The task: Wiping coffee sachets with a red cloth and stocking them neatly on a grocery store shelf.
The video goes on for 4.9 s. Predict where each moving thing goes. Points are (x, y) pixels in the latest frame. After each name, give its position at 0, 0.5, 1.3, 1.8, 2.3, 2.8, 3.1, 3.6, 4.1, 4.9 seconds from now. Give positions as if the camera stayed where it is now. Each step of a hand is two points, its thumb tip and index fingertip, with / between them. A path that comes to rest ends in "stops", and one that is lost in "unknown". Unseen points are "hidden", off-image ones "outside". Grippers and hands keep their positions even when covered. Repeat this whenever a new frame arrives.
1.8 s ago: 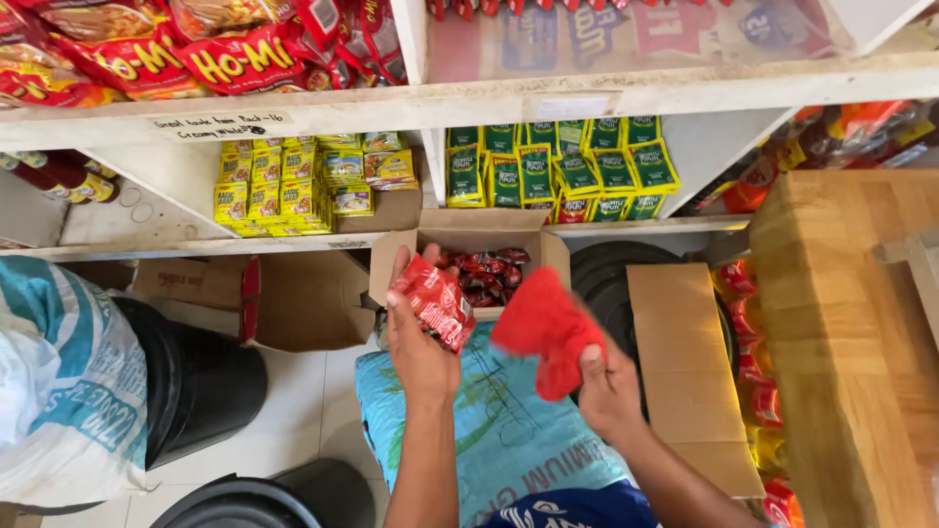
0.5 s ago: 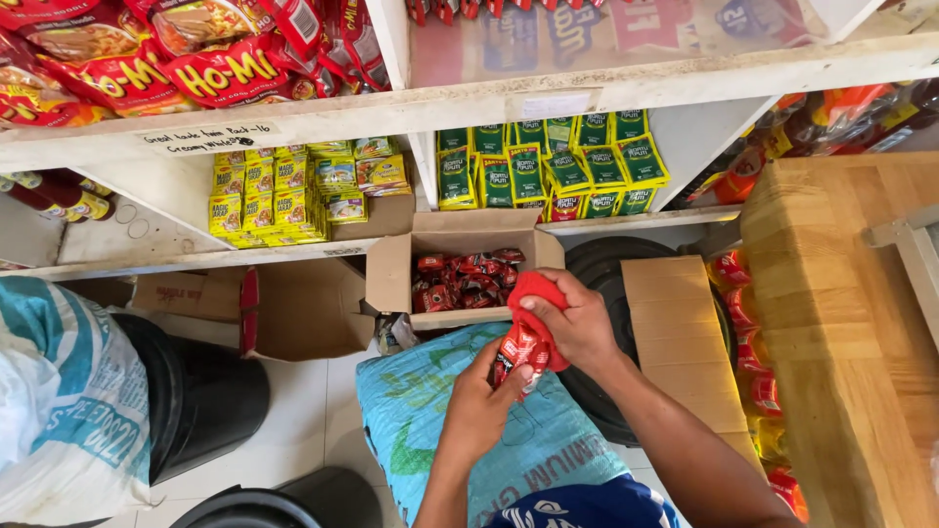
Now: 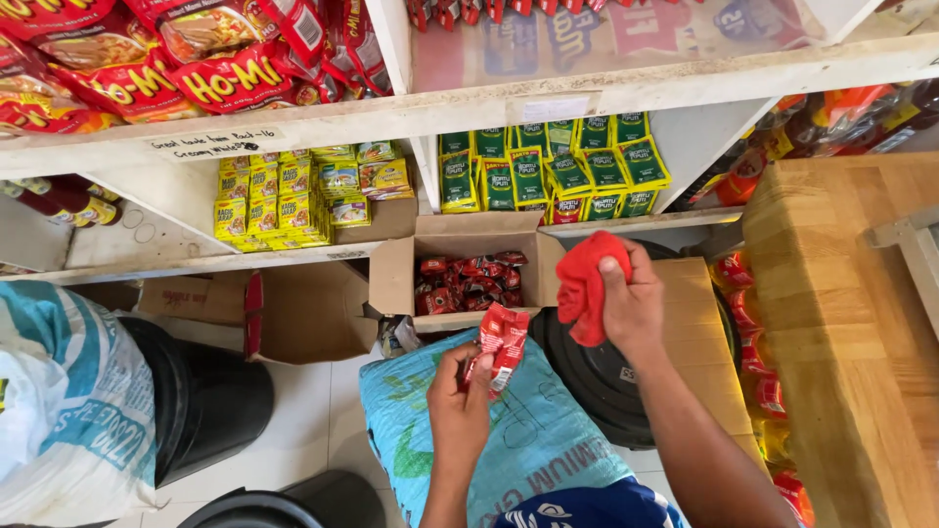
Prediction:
red cloth: (587, 282) (518, 322) (511, 332) (512, 307) (522, 295) (497, 400) (483, 333) (512, 350) (556, 372) (477, 354)
red coffee sachet: (500, 346) (509, 366) (505, 381) (483, 352) (505, 373) (458, 347) (461, 344) (466, 338) (458, 363) (447, 350)
left hand: (489, 363)/(483, 354) (525, 372)/(511, 349) (511, 374)/(500, 351) (489, 352)/(490, 340) (514, 385)/(515, 353) (434, 335)/(450, 326) (453, 345)/(472, 330) (451, 332)/(470, 307) (423, 354)/(450, 339) (452, 351)/(455, 327)
right hand: (607, 263)/(606, 246) (516, 301)/(518, 298) (505, 320)/(508, 312) (530, 313)/(517, 276) (529, 284)/(525, 266) (503, 433)/(490, 407) (479, 380)/(470, 344) (521, 391)/(509, 349) (581, 378)/(561, 351) (488, 390)/(473, 349)

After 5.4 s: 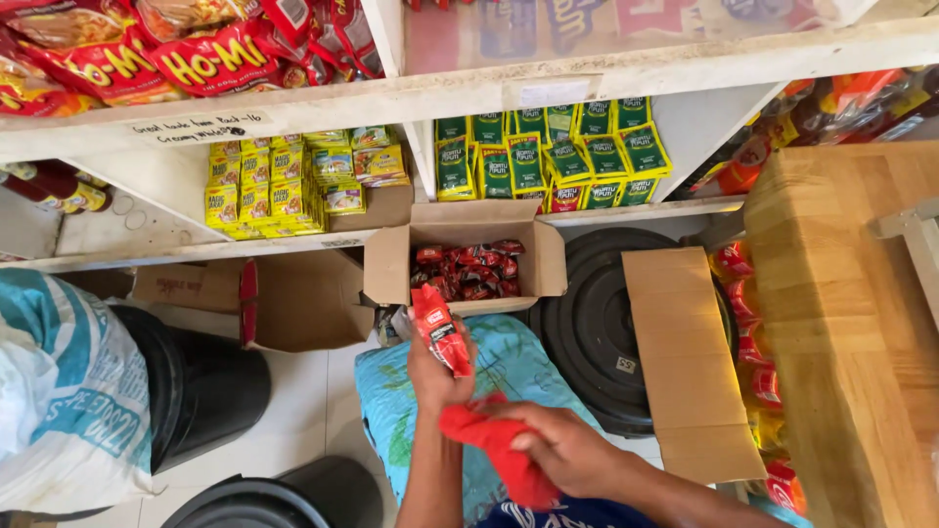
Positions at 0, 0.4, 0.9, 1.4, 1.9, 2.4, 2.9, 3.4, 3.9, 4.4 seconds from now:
red cloth: (499, 444) (507, 349) (498, 323) (567, 334) (508, 311) (518, 319) (527, 300) (479, 380) (478, 313) (504, 316)
red coffee sachet: (440, 330) (480, 330) (473, 314) (467, 297) (489, 335) (511, 375) (510, 355) (449, 314) (500, 380) (500, 370)
left hand: (415, 315)/(439, 310) (475, 324)/(478, 314) (463, 347)/(478, 317) (457, 310)/(453, 284) (483, 341)/(492, 314) (525, 397)/(522, 356) (512, 381)/(514, 343) (428, 320)/(458, 299) (466, 342)/(484, 332) (486, 359)/(483, 356)
right hand: (517, 442)/(492, 418) (505, 389)/(514, 326) (505, 365)/(493, 314) (604, 341)/(591, 306) (502, 327)/(499, 280) (488, 314)/(501, 299) (513, 278)/(514, 266) (474, 423)/(461, 386) (467, 339)/(472, 290) (498, 328)/(493, 289)

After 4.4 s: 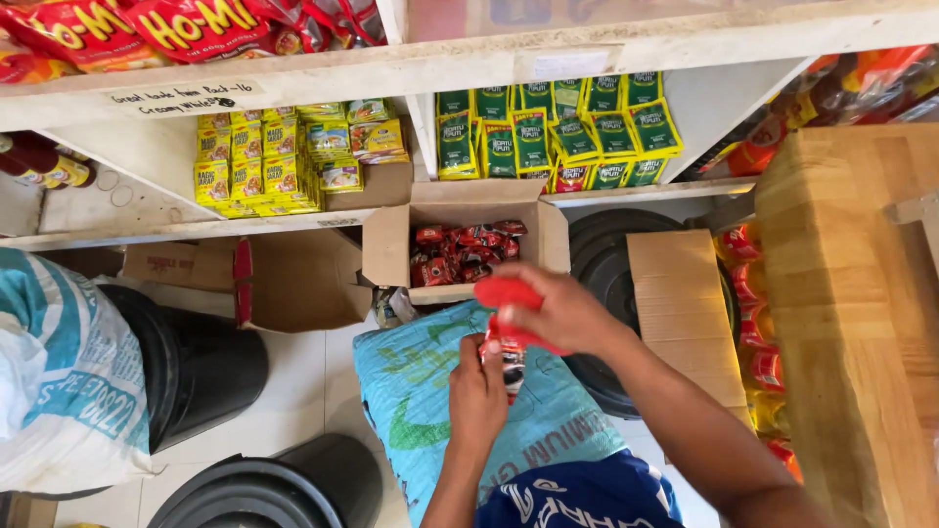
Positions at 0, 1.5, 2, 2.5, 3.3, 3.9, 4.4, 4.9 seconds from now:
red cloth: (512, 305) (508, 375) (495, 411) (491, 349) (477, 289) (469, 282) stops
red coffee sachet: (506, 359) (456, 338) (398, 328) (425, 327) (431, 335) (565, 282) (738, 84) outside
left hand: (493, 348)/(488, 344) (421, 318)/(461, 322) (373, 321)/(399, 302) (405, 317)/(420, 300) (408, 323)/(421, 317) (520, 265)/(533, 271) (698, 65)/(700, 25) outside
right hand: (506, 317)/(500, 276) (530, 366)/(509, 344) (521, 388)/(502, 365) (481, 405)/(480, 364) (479, 331)/(475, 303) (597, 299)/(583, 286) (761, 123)/(745, 118) outside

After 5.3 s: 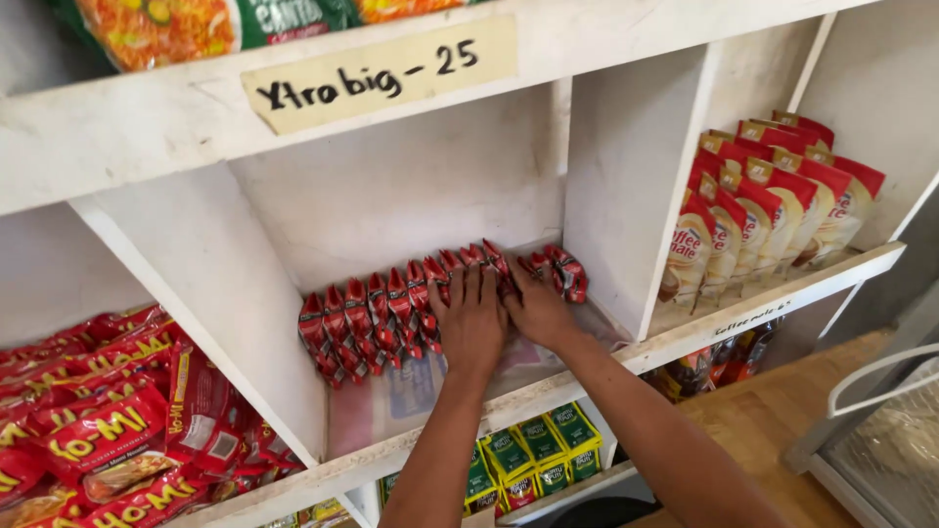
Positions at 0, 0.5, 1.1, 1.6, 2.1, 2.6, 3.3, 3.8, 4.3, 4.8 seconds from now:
left hand: (497, 300)/(492, 266) (492, 297)/(476, 269) (494, 300)/(478, 270) (492, 298)/(479, 275) (464, 489)/(466, 471) outside outside outside outside outside
right hand: (510, 301)/(509, 260) (510, 302)/(503, 260) (513, 304)/(516, 257) (515, 300)/(523, 252) (537, 279)/(548, 266) outside outside outside outside outside

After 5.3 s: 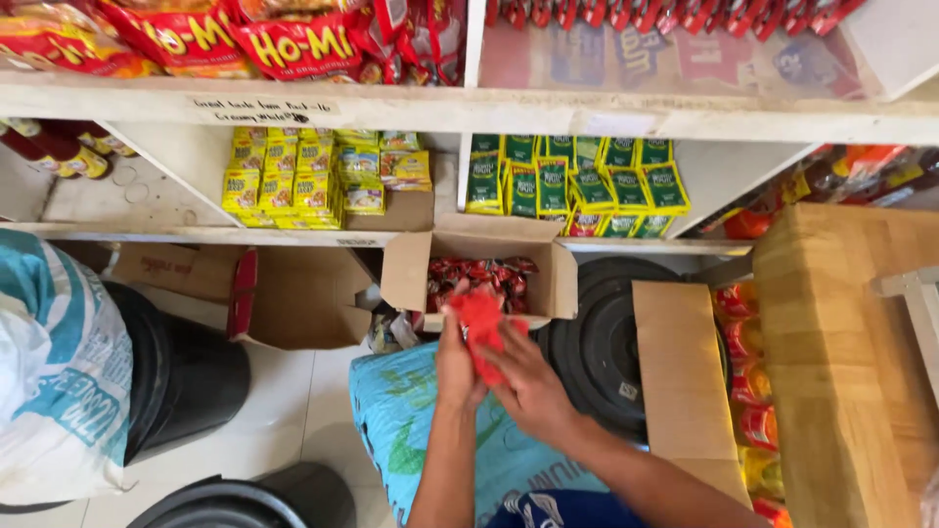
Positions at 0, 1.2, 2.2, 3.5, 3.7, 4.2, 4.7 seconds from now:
red cloth: (483, 330) (572, 298) (601, 312) (586, 338) (598, 328) (614, 307) (585, 354)
red coffee sachet: (453, 305) (527, 385) (512, 372) hidden hidden hidden (472, 316)
left hand: (446, 309)/(468, 284) (508, 341)/(535, 360) (492, 347)/(520, 342) (457, 317)/(491, 313) (452, 317)/(486, 307) (492, 336)/(522, 328) (438, 305)/(461, 277)
right hand: (491, 379)/(478, 346) (535, 339)/(520, 297) (558, 337)/(547, 306) (521, 373)/(512, 351) (528, 365)/(518, 350) (549, 349)/(537, 321) (567, 363)/(552, 356)

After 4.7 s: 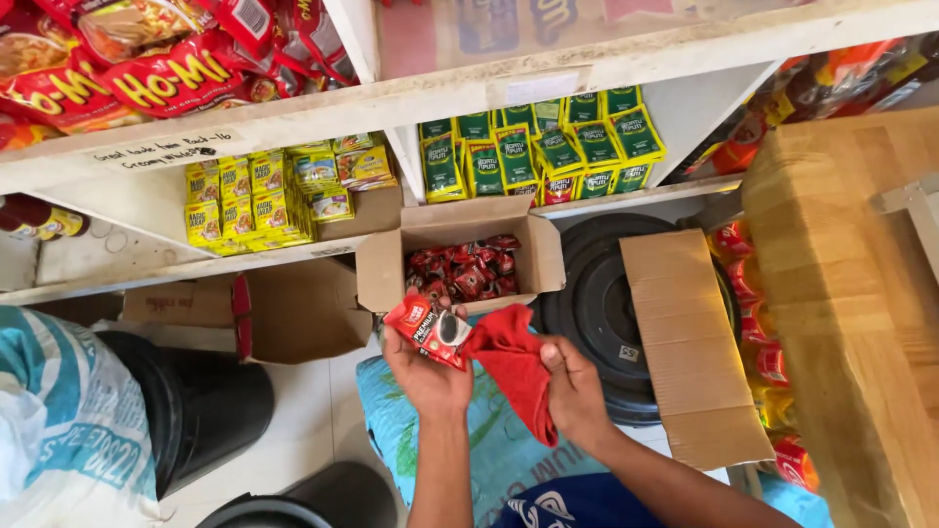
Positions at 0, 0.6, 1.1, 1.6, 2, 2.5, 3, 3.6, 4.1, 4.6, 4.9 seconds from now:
red cloth: (515, 364) (503, 378) (503, 293) (507, 338) (497, 347) (488, 362) (485, 368) (437, 362) (470, 364) (531, 382) (474, 346)
red coffee sachet: (431, 329) (432, 342) (489, 367) (518, 393) (464, 344) (461, 343) (457, 342) (443, 345) (431, 347) (430, 343) (438, 331)
left hand: (393, 326)/(413, 291) (396, 330)/(423, 305) (453, 343)/(487, 333) (511, 364)/(511, 350) (447, 335)/(463, 326) (463, 340)/(478, 328) (444, 325)/(462, 322) (422, 353)/(446, 342) (403, 346)/(439, 342) (394, 341)/(415, 318) (441, 345)/(456, 326)
right hand: (537, 356)/(523, 350) (502, 381)/(491, 365) (529, 291)/(500, 293) (492, 329)/(504, 319) (499, 348)/(511, 320) (495, 375)/(492, 352) (479, 371)/(484, 349) (448, 402)/(435, 366) (485, 361)/(475, 333) (569, 337)/(553, 324) (509, 380)/(494, 343)

